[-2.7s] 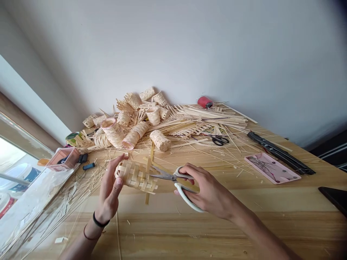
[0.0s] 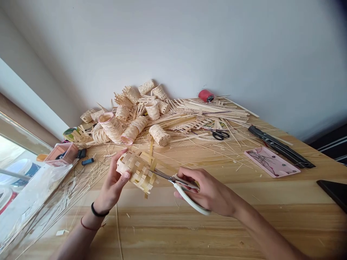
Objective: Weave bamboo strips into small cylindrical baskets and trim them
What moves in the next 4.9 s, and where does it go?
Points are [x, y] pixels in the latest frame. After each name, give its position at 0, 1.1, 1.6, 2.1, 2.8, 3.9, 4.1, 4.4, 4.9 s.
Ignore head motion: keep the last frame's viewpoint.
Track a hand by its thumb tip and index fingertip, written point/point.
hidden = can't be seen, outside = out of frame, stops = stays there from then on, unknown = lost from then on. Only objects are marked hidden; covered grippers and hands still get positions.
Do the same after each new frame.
small woven bamboo basket: [136, 171] [139, 179] [142, 185] [145, 185] [147, 184] [140, 179] [139, 178] [143, 181] [143, 182]
white-handled scissors: [179, 184] [179, 178] [175, 181] [171, 179] [174, 178] [174, 176] [174, 177] [175, 177] [176, 180]
left hand: [128, 171]/[126, 151] [129, 186]/[123, 149] [127, 196]/[130, 153] [130, 196]/[132, 154] [130, 195]/[135, 157] [127, 183]/[132, 156] [127, 181]/[131, 155] [130, 186]/[134, 157] [129, 183]/[136, 157]
right hand: [171, 195]/[187, 190] [171, 187]/[184, 184] [169, 192]/[182, 187] [175, 188]/[176, 184] [176, 182]/[177, 188] [175, 184]/[180, 182] [175, 184]/[179, 182] [176, 185]/[180, 186] [178, 185]/[179, 190]

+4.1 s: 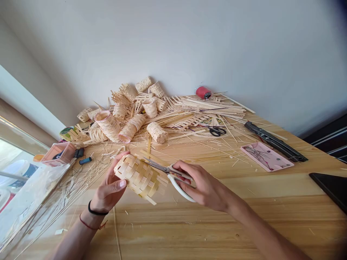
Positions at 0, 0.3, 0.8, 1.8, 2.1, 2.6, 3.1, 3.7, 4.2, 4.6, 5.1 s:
small woven bamboo basket: [137, 176] [140, 178] [141, 180] [143, 180] [146, 183] [142, 177] [148, 183] [145, 180] [142, 166] [138, 156] [146, 164]
white-handled scissors: [171, 173] [172, 174] [173, 177] [170, 176] [170, 178] [176, 167] [171, 173] [170, 169] [182, 159] stops
left hand: [125, 179]/[129, 154] [128, 184]/[131, 155] [126, 181]/[133, 155] [131, 183]/[134, 156] [136, 186]/[138, 159] [133, 174]/[134, 158] [143, 186]/[140, 161] [140, 179]/[138, 160] [133, 174]/[127, 154] [134, 171]/[125, 158] [140, 179]/[136, 165]
right hand: [173, 181]/[177, 179] [173, 182]/[177, 182] [175, 182]/[177, 187] [172, 184]/[178, 184] [173, 184]/[180, 188] [174, 172]/[180, 177] [172, 181]/[178, 179] [173, 172]/[177, 177] [178, 163]/[182, 167] stops

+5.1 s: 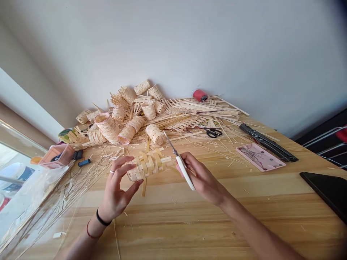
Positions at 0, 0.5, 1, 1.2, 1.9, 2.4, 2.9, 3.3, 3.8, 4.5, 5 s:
small woven bamboo basket: [145, 165] [136, 163] [134, 164] [133, 164] [134, 166] [136, 167] [134, 164] [135, 164] [139, 167] [137, 166] [137, 170]
white-handled scissors: [179, 160] [178, 165] [171, 168] stops
left hand: [139, 181]/[136, 167] [121, 171]/[127, 158] [124, 181]/[122, 162] [125, 181]/[119, 162] [133, 183]/[118, 167] [132, 185]/[120, 169] [127, 183]/[122, 163] [125, 182]/[121, 162] [127, 182]/[130, 162] [122, 174]/[133, 161] [120, 175]/[134, 167]
right hand: [175, 164]/[179, 169] [173, 169]/[179, 173] [169, 174]/[177, 178] [169, 175]/[178, 178] [170, 176]/[178, 180] [171, 176]/[178, 183] [170, 174]/[176, 180] [169, 176]/[176, 180] [171, 175]/[178, 181] [171, 175]/[178, 178] [170, 173]/[178, 176]

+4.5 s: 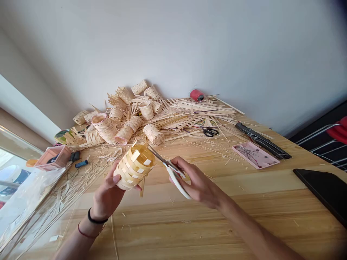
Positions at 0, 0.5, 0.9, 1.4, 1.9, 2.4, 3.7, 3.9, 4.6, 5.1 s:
small woven bamboo basket: [134, 167] [134, 170] [139, 175] [133, 171] [134, 175] [134, 178] [133, 169] [130, 169] [133, 179] [135, 170]
left hand: [119, 174]/[131, 161] [117, 176]/[132, 167] [123, 178]/[138, 170] [118, 168]/[137, 168] [121, 166]/[139, 173] [121, 166]/[138, 177] [116, 166]/[135, 167] [115, 163]/[134, 165] [120, 169]/[135, 179] [121, 172]/[135, 165]

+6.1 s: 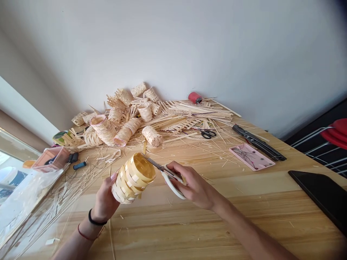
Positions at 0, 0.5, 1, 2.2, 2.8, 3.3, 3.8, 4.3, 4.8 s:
small woven bamboo basket: [133, 178] [131, 176] [132, 180] [130, 178] [138, 174] [143, 176] [154, 180] [152, 187] [152, 187]
white-handled scissors: [165, 173] [165, 171] [166, 173] [169, 164] [173, 166] [171, 172] [175, 171] stops
left hand: [117, 172]/[132, 177] [116, 168]/[131, 173] [118, 170]/[133, 176] [119, 166]/[135, 177] [131, 178]/[141, 169] [135, 178]/[146, 171] [139, 197]/[142, 161] [155, 214]/[146, 165] [154, 211]/[148, 170]
right hand: [165, 177]/[173, 182] [164, 176]/[172, 180] [165, 178]/[172, 181] [168, 168]/[174, 173] [174, 171]/[175, 170] [168, 173]/[165, 165] [159, 211]/[161, 154] [160, 216]/[153, 162] [158, 215]/[155, 162]

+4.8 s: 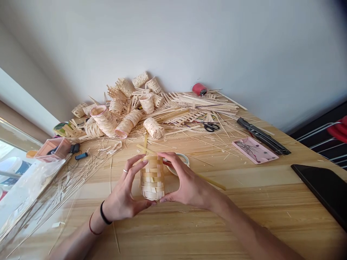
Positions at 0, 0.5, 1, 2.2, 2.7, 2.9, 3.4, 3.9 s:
small woven bamboo basket: [152, 178] [154, 182] [152, 167] [146, 176] [146, 174] [146, 173] [145, 178] [147, 183]
left hand: [154, 200]/[149, 161] [148, 202]/[149, 163] [148, 185]/[146, 156] [150, 186]/[152, 162] [146, 182]/[151, 162] [148, 183]/[150, 161] [154, 191]/[147, 159] [156, 199]/[152, 168]
right hand: [158, 204]/[156, 153] [165, 178]/[161, 164] [162, 174]/[164, 172] [158, 179]/[162, 184] [159, 178]/[160, 179] [160, 176]/[166, 181] [152, 194]/[150, 171] [151, 201]/[149, 167]

